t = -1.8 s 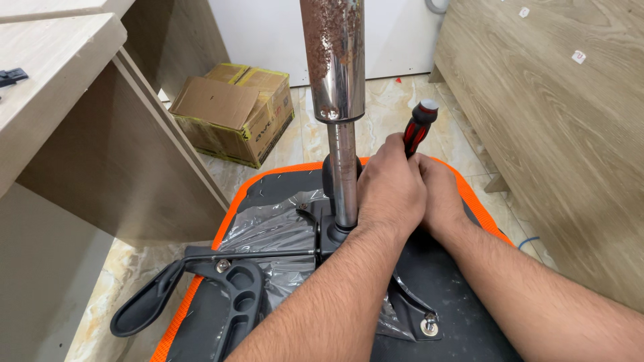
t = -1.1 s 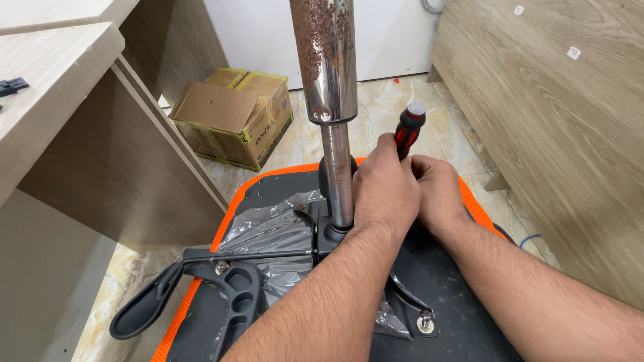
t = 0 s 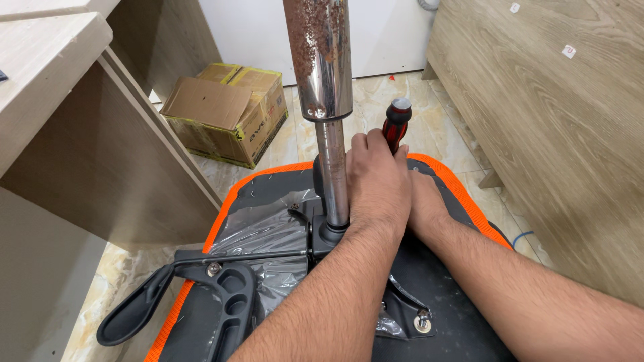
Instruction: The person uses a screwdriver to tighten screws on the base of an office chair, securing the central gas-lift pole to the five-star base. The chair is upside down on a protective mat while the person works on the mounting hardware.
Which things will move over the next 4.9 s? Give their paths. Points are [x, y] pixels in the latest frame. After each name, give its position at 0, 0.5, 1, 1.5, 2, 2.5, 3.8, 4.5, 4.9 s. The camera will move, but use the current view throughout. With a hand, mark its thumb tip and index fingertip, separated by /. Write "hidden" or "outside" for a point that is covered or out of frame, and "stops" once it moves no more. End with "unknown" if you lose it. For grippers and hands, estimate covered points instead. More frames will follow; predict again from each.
red and black screwdriver: [391, 147] [398, 151] [404, 151] [392, 150] [399, 150] [401, 151] [402, 151] [403, 153] [396, 156]
left hand: [405, 151]/[383, 145] [409, 155]/[387, 152] [412, 161]/[395, 152] [409, 155]/[380, 151] [404, 160]/[392, 146] [405, 162]/[394, 152] [408, 160]/[393, 142] [407, 163]/[398, 147] [408, 163]/[387, 147]

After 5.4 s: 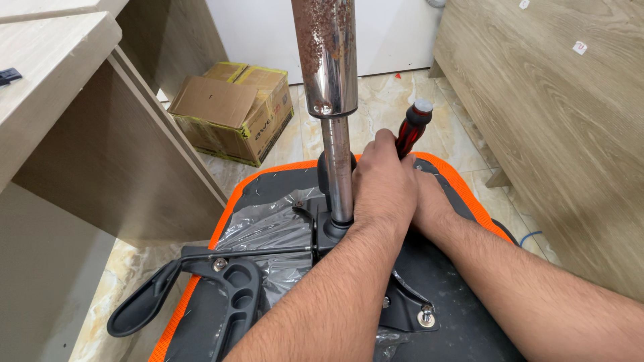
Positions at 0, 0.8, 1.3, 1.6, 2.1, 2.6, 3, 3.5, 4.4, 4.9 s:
red and black screwdriver: [402, 150] [407, 146] [439, 134] [431, 134] [438, 134] [435, 129] [437, 122] [433, 109] [407, 114] [404, 120]
left hand: [410, 159]/[393, 151] [419, 169]/[389, 121] [361, 178]/[331, 164] [357, 189]/[344, 191] [353, 187]/[338, 189] [355, 198]/[335, 205] [356, 199]/[334, 200] [357, 208]/[338, 203] [353, 216]/[337, 196] [356, 221]/[336, 195]
right hand: [391, 195]/[397, 191] [389, 185]/[389, 171] [402, 151]/[400, 147] [398, 154]/[394, 154] [402, 152]/[394, 152] [399, 149]/[392, 147] [396, 146]/[390, 143] [400, 137]/[410, 114] [407, 93]/[447, 4] [399, 71]/[417, 20]

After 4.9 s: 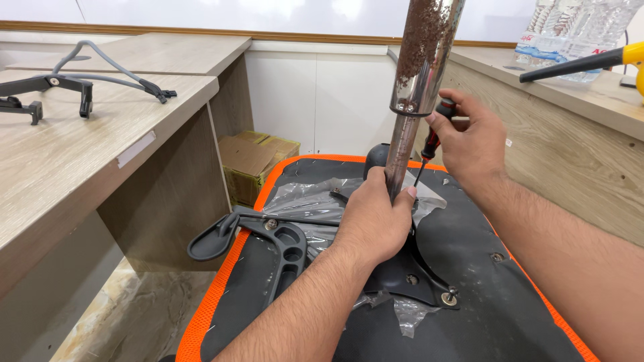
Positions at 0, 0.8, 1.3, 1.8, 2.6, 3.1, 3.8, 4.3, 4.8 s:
left hand: [409, 192]/[390, 184] [418, 205]/[391, 186] [426, 211]/[389, 186] [425, 213]/[389, 186] [425, 211]/[390, 185] [423, 211]/[391, 185] [419, 210]/[391, 184] stops
right hand: [429, 118]/[440, 94] [444, 125]/[439, 110] [456, 99]/[447, 115] [475, 100]/[455, 110] [480, 98]/[457, 114] [479, 99]/[454, 114] [477, 94]/[450, 115] [481, 94]/[455, 111] [486, 93]/[454, 116]

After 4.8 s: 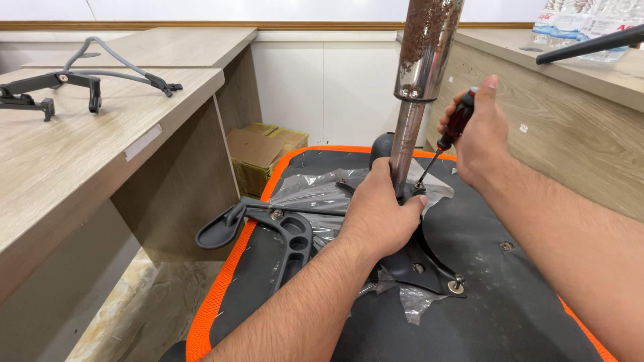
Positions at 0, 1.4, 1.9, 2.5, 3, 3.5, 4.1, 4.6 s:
right hand: [495, 78]/[462, 102] [485, 75]/[450, 101] [477, 71]/[448, 97] [473, 71]/[456, 99] [476, 71]/[457, 91] [487, 77]/[466, 93] [467, 84]/[455, 103] [446, 103]/[454, 92]

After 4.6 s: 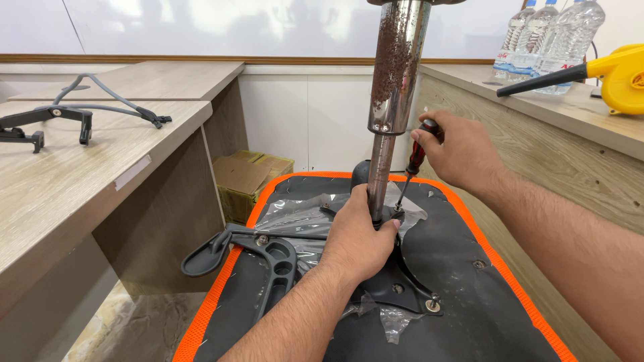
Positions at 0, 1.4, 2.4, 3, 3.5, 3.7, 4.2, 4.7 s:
left hand: [395, 223]/[376, 196] [373, 231]/[348, 202] [373, 239]/[349, 213] [374, 240]/[350, 212] [374, 242]/[351, 214] stops
right hand: [414, 134]/[422, 124] [417, 145]/[432, 145] [412, 150]/[433, 135] [414, 143]/[439, 142] [403, 144]/[423, 143] [407, 148]/[421, 140] [410, 146]/[434, 142] [406, 145]/[431, 140]

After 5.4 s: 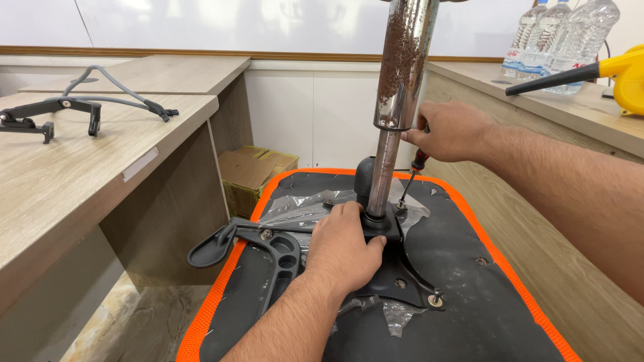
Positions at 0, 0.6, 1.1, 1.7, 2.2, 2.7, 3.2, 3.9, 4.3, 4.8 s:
red and black screwdriver: [420, 160] [417, 161] [413, 160] [421, 159] [424, 160] [426, 166] [442, 222] [429, 233] [439, 234] [451, 233]
left hand: [379, 241]/[357, 210] [379, 242]/[357, 212] [380, 242]/[358, 212] [380, 243]/[357, 212] [380, 243]/[358, 212] [380, 243]/[355, 212] [380, 243]/[350, 216] [377, 243]/[344, 214] stops
right hand: [409, 137]/[425, 133] [408, 141]/[421, 132] [407, 146]/[409, 135] [421, 147]/[421, 132] [422, 140]/[437, 128] [438, 136]/[444, 140] [424, 189]/[425, 200] [407, 204]/[407, 197] [402, 201]/[406, 203] [397, 200]/[409, 201]

